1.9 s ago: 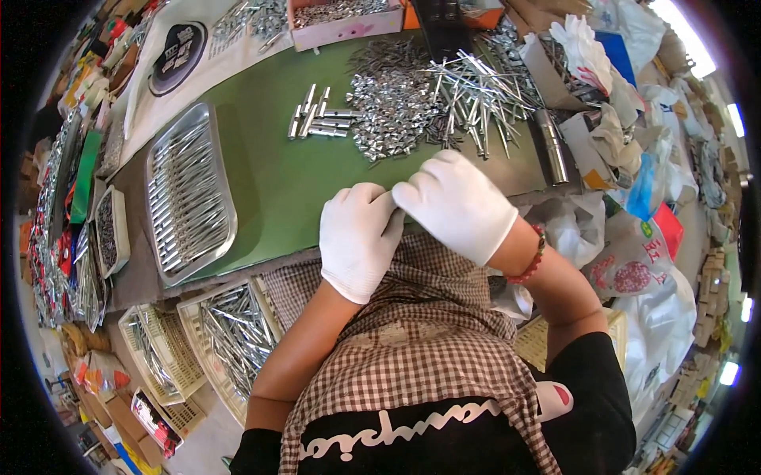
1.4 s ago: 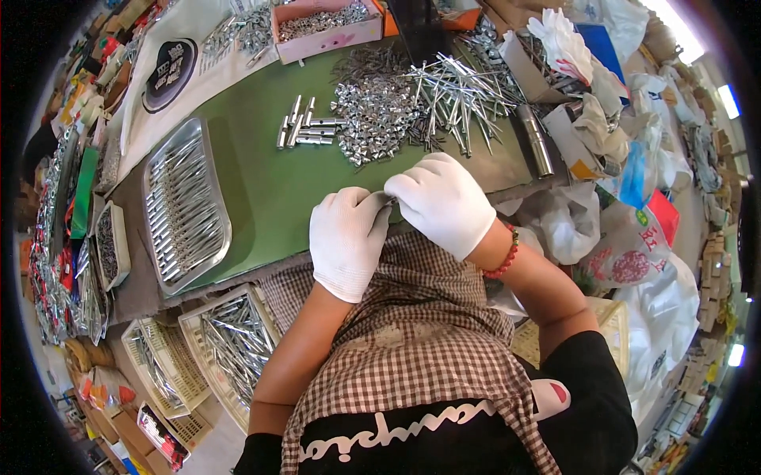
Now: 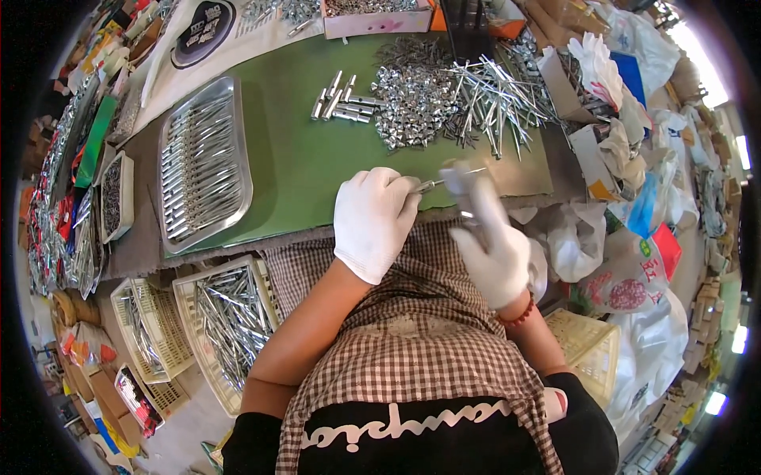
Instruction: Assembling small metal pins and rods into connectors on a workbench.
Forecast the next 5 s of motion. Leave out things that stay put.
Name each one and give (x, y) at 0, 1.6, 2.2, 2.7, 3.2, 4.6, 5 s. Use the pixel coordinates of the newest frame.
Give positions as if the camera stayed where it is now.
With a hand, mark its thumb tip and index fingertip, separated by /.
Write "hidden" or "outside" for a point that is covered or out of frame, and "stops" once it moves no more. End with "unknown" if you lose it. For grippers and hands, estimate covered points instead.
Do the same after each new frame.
steel cylindrical tapping tool: (467, 199) (568, 164) stops
metal connector with thin rod: (428, 186) (184, 126) hidden hidden hidden hidden hidden
thin metal rod: hidden (529, 103) (482, 168) (447, 188) (439, 190) (449, 185) (439, 188)
left hand: (411, 197)/(411, 189) (181, 133)/(182, 129) (296, 112)/(300, 99) (338, 136)/(344, 126) (401, 203)/(401, 196) (409, 202)/(405, 193) (408, 202)/(406, 194)
right hand: (455, 233)/(476, 175) (520, 97)/(521, 92) (502, 168)/(500, 157) (465, 192)/(465, 185) (460, 191)/(456, 184) (466, 147)/(467, 141) (445, 170)/(450, 161)

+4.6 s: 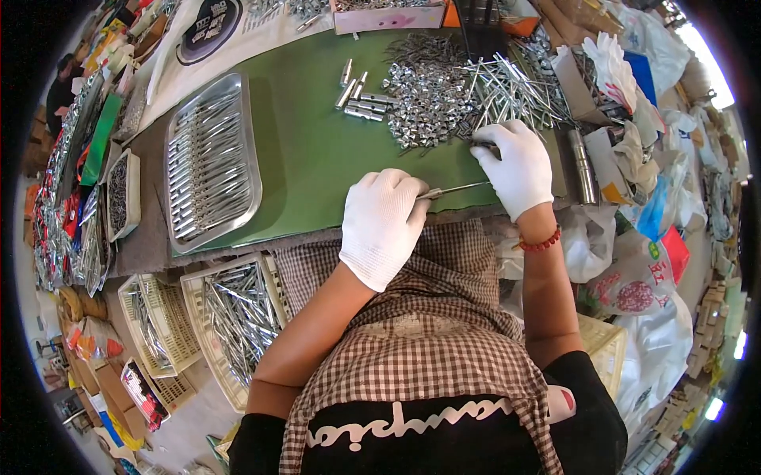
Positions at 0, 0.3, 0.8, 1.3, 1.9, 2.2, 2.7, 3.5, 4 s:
steel cylindrical tapping tool: (583, 166) (583, 166) (583, 166) (568, 160) (504, 190) (570, 151) (580, 177) stops
short metal connector sleeve: (430, 195) (431, 193) (429, 192) (431, 192) (432, 192) (435, 194) (196, 115) hidden hidden
thin metal rod: (464, 186) (454, 189) (461, 186) (468, 184) (462, 180) (466, 185) (213, 103) hidden hidden
left hand: (422, 202)/(419, 194) (422, 202)/(420, 194) (421, 203)/(422, 192) (420, 201)/(419, 193) (422, 202)/(421, 192) (431, 199)/(429, 193) (195, 117)/(194, 114) (268, 82)/(267, 85) (355, 68)/(351, 64)
right hand: (481, 147)/(482, 141) (460, 171)/(465, 161) (450, 195)/(449, 191) (561, 173)/(579, 141) (494, 210)/(515, 165) (566, 157)/(578, 137) (530, 110)/(539, 110) (538, 104)/(544, 104) (502, 162)/(500, 153)

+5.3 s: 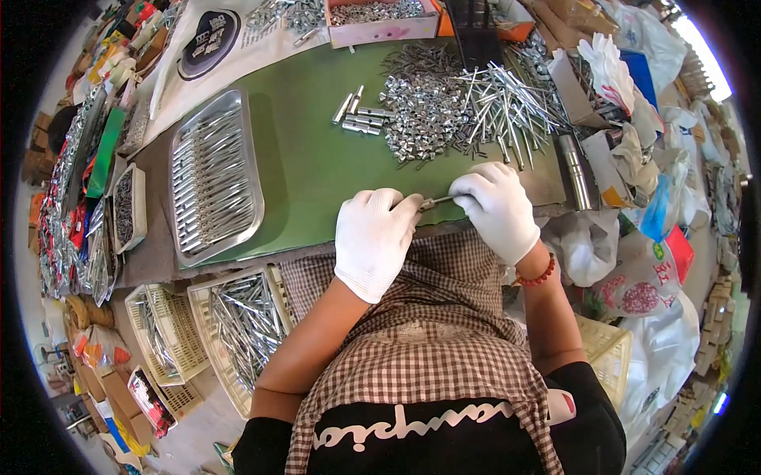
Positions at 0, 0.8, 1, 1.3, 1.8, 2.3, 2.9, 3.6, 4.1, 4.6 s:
steel cylindrical tapping tool: (575, 171) (575, 171) (575, 171) (575, 171) (575, 171) (575, 171) (482, 208) (569, 163) (575, 180) (575, 180)
short metal connector sleeve: (424, 204) (439, 201) (439, 194) (445, 192) (444, 192) (443, 193) (429, 196) (436, 200) (287, 145) (202, 121)
thin metal rod: (446, 198) (462, 194) (467, 187) (457, 189) hidden hidden (451, 190) (465, 189) hidden hidden
left hand: (415, 216)/(417, 202) (431, 214)/(426, 209) (429, 209)/(425, 207) (434, 203)/(428, 196) (433, 203)/(426, 202) (430, 204)/(424, 206) (422, 205)/(419, 197) (431, 207)/(430, 196) (258, 131)/(252, 130) (199, 130)/(204, 127)
right hand: (461, 197)/(459, 191) (499, 157)/(502, 150) (499, 147)/(500, 140) (470, 176)/(461, 168) (457, 187)/(450, 183) (501, 187)/(497, 154) (482, 221)/(494, 173) (564, 171)/(577, 150) (532, 139)/(539, 137) (556, 138)/(562, 136)

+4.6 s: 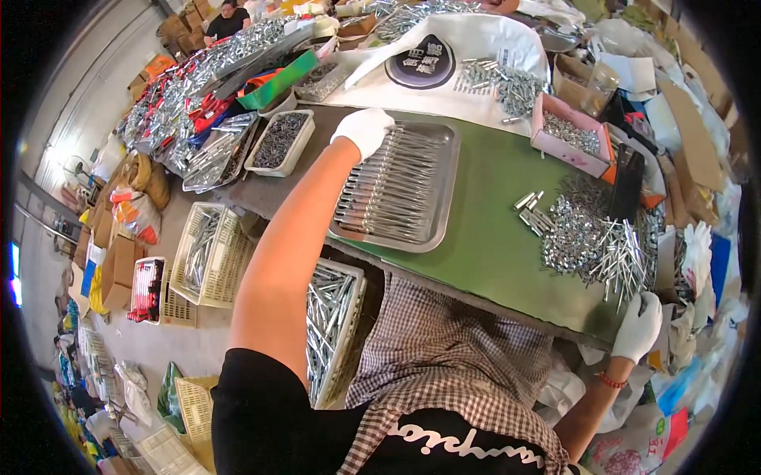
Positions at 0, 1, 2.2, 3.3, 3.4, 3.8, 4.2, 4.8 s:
steel cylindrical tapping tool: (643, 329) (643, 329) (643, 329) (643, 329) (643, 329) (638, 319) (575, 326) (640, 319)
thin metal rod: hidden (573, 305) (548, 304) hidden hidden (569, 309) stops
left hand: (386, 131)/(389, 131) (502, 194)/(506, 188) (525, 303)/(532, 297) (532, 308)/(540, 297) stops
right hand: (638, 297)/(642, 297) (577, 314)/(584, 307) (563, 307)/(566, 302) (552, 308)/(556, 305) (551, 314)/(555, 309) (630, 329)/(649, 311) (548, 339)/(583, 308) (632, 314)/(646, 303)

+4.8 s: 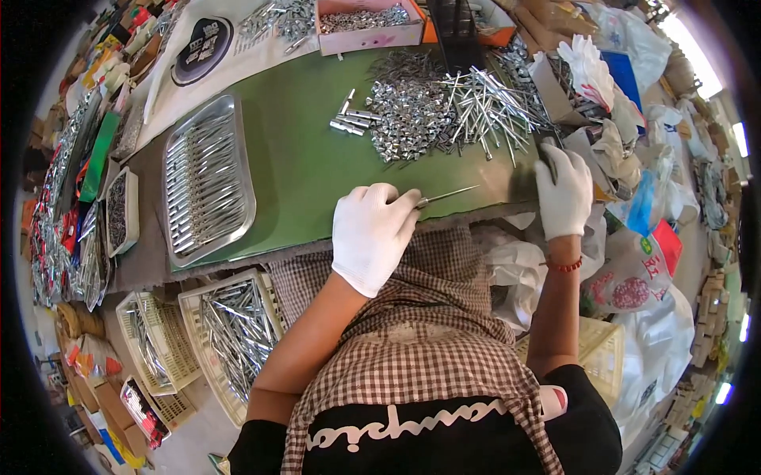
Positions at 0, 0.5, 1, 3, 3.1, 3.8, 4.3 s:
short metal connector sleeve: (422, 202) (278, 151) (194, 128) hidden hidden hidden hidden
thin metal rod: hidden (516, 150) (514, 162) (437, 203) (441, 201) (437, 202) (443, 197)
left hand: (413, 213)/(415, 199) (332, 183)/(329, 183) (188, 130)/(191, 127) (409, 215)/(411, 208) stops
right hand: (541, 162)/(551, 143) (527, 146)/(531, 139) (508, 167)/(512, 160) (453, 193)/(450, 187) (460, 185)/(458, 179) (446, 191)/(449, 184) (435, 214)/(435, 206)

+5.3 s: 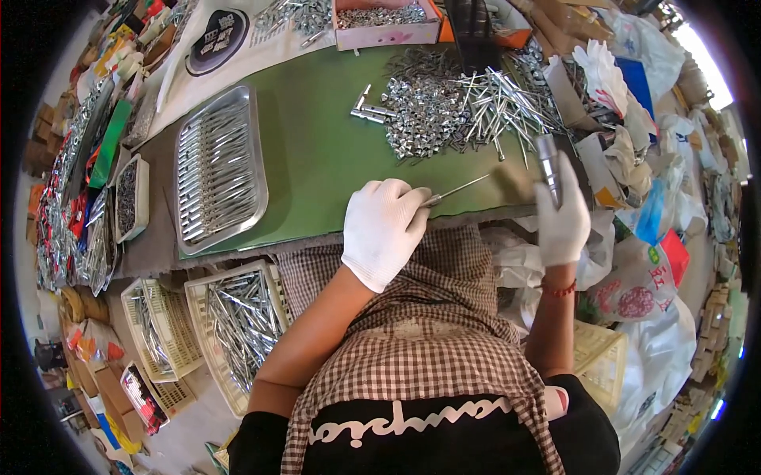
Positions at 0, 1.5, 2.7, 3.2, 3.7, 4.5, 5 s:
steel cylindrical tapping tool: (551, 170) (575, 180) stops
short metal connector sleeve: (433, 199) (309, 138) (460, 175) (458, 163) (461, 159) (465, 157) (446, 154)
thin metal rod: (465, 185) (282, 82) (475, 139) (470, 129) (475, 129) (479, 130) hidden
left hand: (422, 210)/(423, 199) (295, 147)/(309, 120) (459, 160)/(470, 160) (457, 158)/(468, 152) (455, 153)/(471, 146) (463, 160)/(462, 136) (446, 165)/(440, 132)
right hand: (536, 186)/(561, 154) (503, 144)/(511, 142) (520, 137)/(527, 137) (504, 169)/(509, 161) (492, 165)/(498, 159) (522, 138)/(544, 121) (656, 213)/(666, 211)

